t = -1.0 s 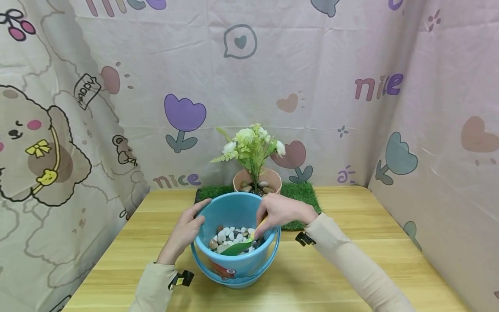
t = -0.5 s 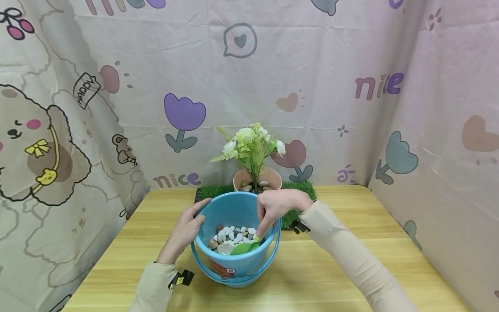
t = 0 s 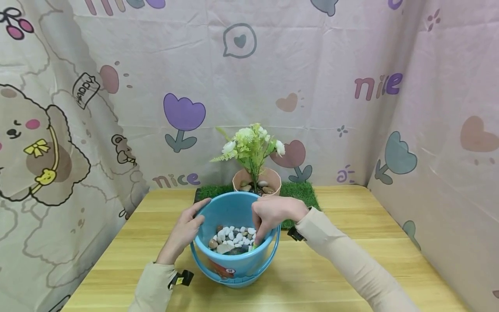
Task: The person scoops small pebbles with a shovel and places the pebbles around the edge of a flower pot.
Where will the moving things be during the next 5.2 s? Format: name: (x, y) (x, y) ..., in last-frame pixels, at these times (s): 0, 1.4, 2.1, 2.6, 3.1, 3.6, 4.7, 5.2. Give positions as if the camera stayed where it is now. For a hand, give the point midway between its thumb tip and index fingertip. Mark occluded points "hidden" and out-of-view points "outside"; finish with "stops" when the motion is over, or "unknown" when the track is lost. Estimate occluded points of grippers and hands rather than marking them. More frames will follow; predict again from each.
small green shovel with yellow handle: (255, 245) (246, 239) (233, 228) (235, 223) (239, 219) (239, 218) (245, 209) (251, 205)
large beige oval pebble: (225, 248) (220, 244) (210, 227) (211, 221) (211, 214) (210, 212) (227, 203) (238, 202)
right hand: (257, 242) (256, 233) (242, 226) (244, 222) (250, 219) (253, 219) (258, 211) (263, 206)

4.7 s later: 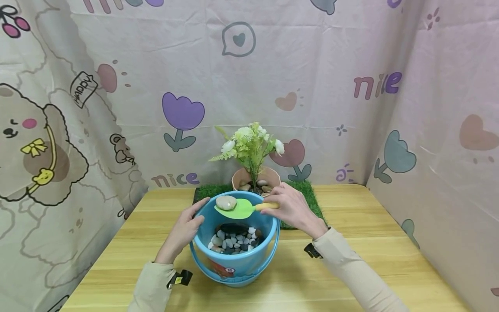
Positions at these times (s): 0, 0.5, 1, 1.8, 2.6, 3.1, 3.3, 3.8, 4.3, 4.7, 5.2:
small green shovel with yellow handle: (244, 209) (251, 204) (252, 202) (271, 185) (271, 182) (272, 183) (274, 183) (283, 186) (299, 189) (310, 203) (314, 215)
large beige oval pebble: (226, 203) (237, 202) (239, 200) (261, 181) (266, 189) stops
right hand: (257, 210) (263, 206) (264, 205) (279, 189) (278, 191) (279, 191) (281, 194) (292, 201) (303, 207) (311, 218) (315, 232)

